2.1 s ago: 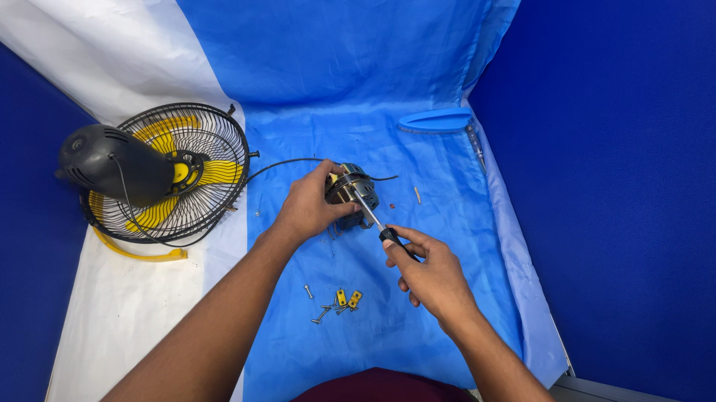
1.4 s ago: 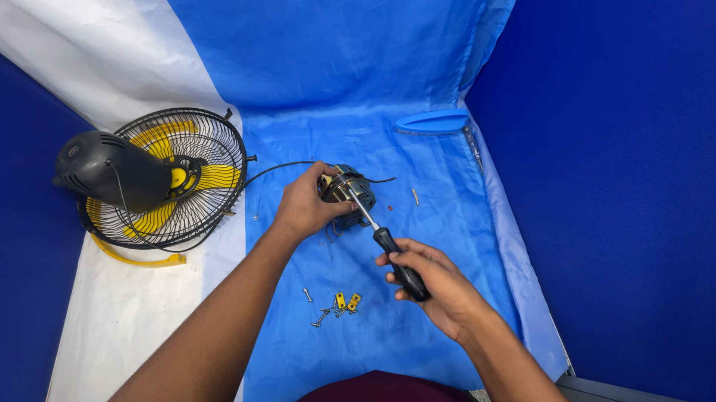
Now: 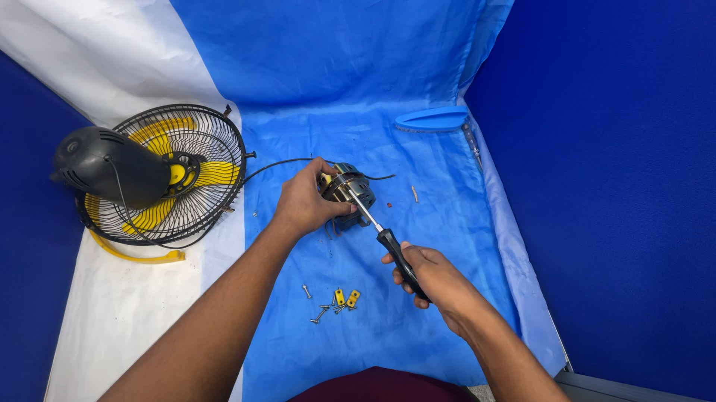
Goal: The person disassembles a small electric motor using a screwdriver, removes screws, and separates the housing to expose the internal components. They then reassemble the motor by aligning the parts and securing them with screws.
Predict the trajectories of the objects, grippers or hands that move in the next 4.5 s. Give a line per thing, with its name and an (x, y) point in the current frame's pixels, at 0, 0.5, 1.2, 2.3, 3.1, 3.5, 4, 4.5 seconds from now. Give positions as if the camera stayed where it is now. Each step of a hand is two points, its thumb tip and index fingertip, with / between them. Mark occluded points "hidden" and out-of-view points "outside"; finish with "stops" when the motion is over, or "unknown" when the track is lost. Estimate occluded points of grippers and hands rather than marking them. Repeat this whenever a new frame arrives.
right hand: (403, 243)/(383, 267) (405, 246)/(375, 259) (402, 260)/(374, 268) (405, 247)/(374, 268) (411, 244)/(378, 270) (393, 256)/(392, 246) (401, 259)/(396, 252) (409, 250)/(395, 251)

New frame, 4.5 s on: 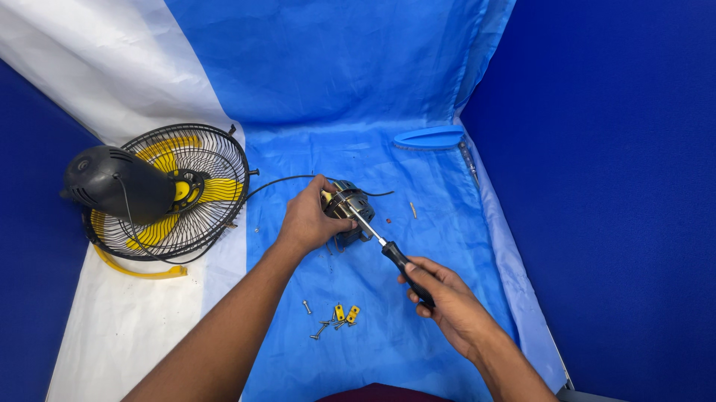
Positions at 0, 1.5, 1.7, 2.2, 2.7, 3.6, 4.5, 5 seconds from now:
right hand: (411, 266)/(397, 267) (410, 271)/(383, 286) (411, 274)/(400, 273) (411, 273)/(382, 283) (417, 269)/(387, 284) (400, 277)/(390, 284) (409, 270)/(392, 277) (410, 275)/(394, 279)

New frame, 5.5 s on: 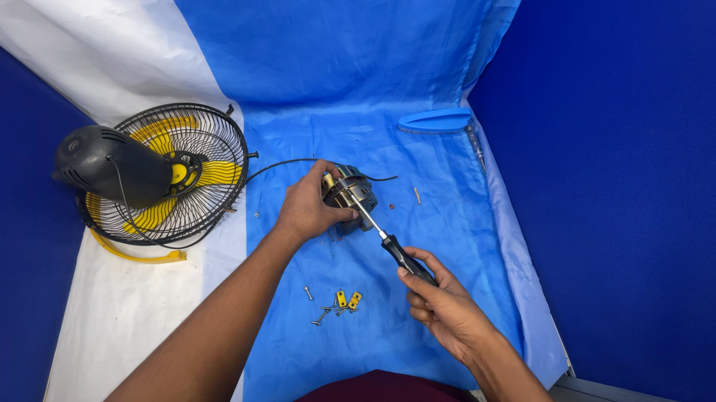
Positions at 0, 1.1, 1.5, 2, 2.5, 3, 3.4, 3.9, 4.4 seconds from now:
right hand: (397, 268)/(393, 252) (407, 258)/(380, 269) (413, 262)/(399, 258) (421, 256)/(400, 277) (413, 259)/(399, 263) (398, 274)/(398, 259) (415, 260)/(386, 276) (421, 256)/(402, 277) (408, 259)/(396, 275)

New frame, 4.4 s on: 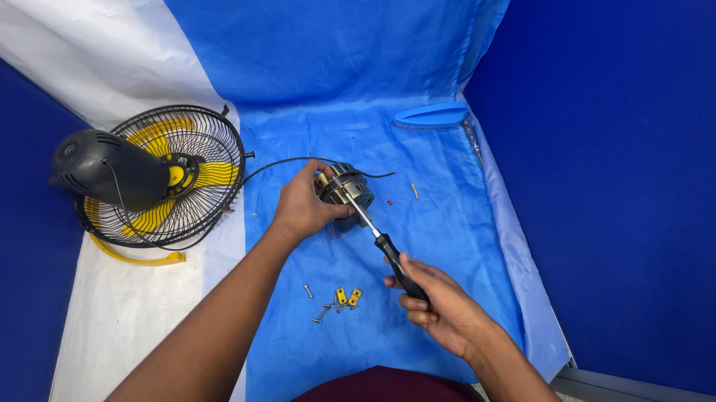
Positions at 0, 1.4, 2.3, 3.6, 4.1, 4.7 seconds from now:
left hand: (352, 213)/(329, 178) (352, 215)/(330, 179) (354, 211)/(334, 177) (354, 204)/(326, 160) stops
right hand: (407, 256)/(396, 272) (409, 263)/(397, 254) (418, 244)/(380, 266) (413, 251)/(387, 258) (409, 253)/(384, 264) (398, 257)/(394, 248)

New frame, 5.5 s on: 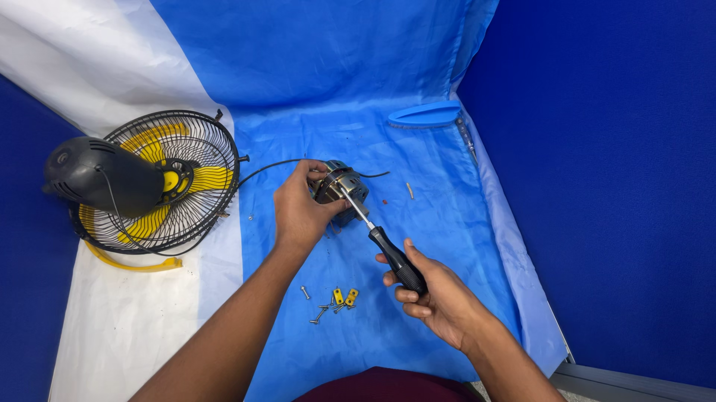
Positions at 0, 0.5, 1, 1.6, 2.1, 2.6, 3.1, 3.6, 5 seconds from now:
left hand: (349, 204)/(324, 171) (347, 206)/(321, 176) (345, 207)/(323, 178) (345, 209)/(321, 183) stops
right hand: (411, 245)/(381, 265) (401, 253)/(389, 258) (409, 246)/(382, 265) (405, 254)/(381, 265) (407, 247)/(378, 254) (404, 252)/(374, 261) (407, 246)/(379, 264) (395, 266)/(387, 259) (404, 257)/(374, 268)

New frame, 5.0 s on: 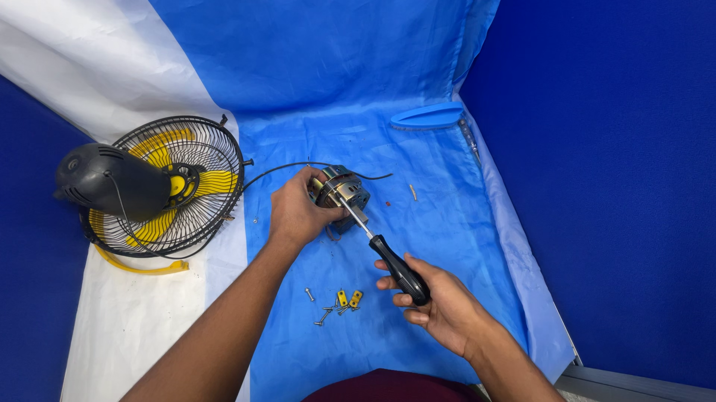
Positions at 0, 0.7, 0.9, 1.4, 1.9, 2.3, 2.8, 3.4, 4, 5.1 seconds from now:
right hand: (408, 258)/(379, 269) (391, 267)/(388, 249) (411, 249)/(393, 267) (392, 262)/(387, 248) (400, 278)/(392, 268) (408, 263)/(383, 274) (423, 252)/(399, 265) (413, 255)/(386, 267) (400, 266)/(375, 278) (406, 251)/(393, 279)

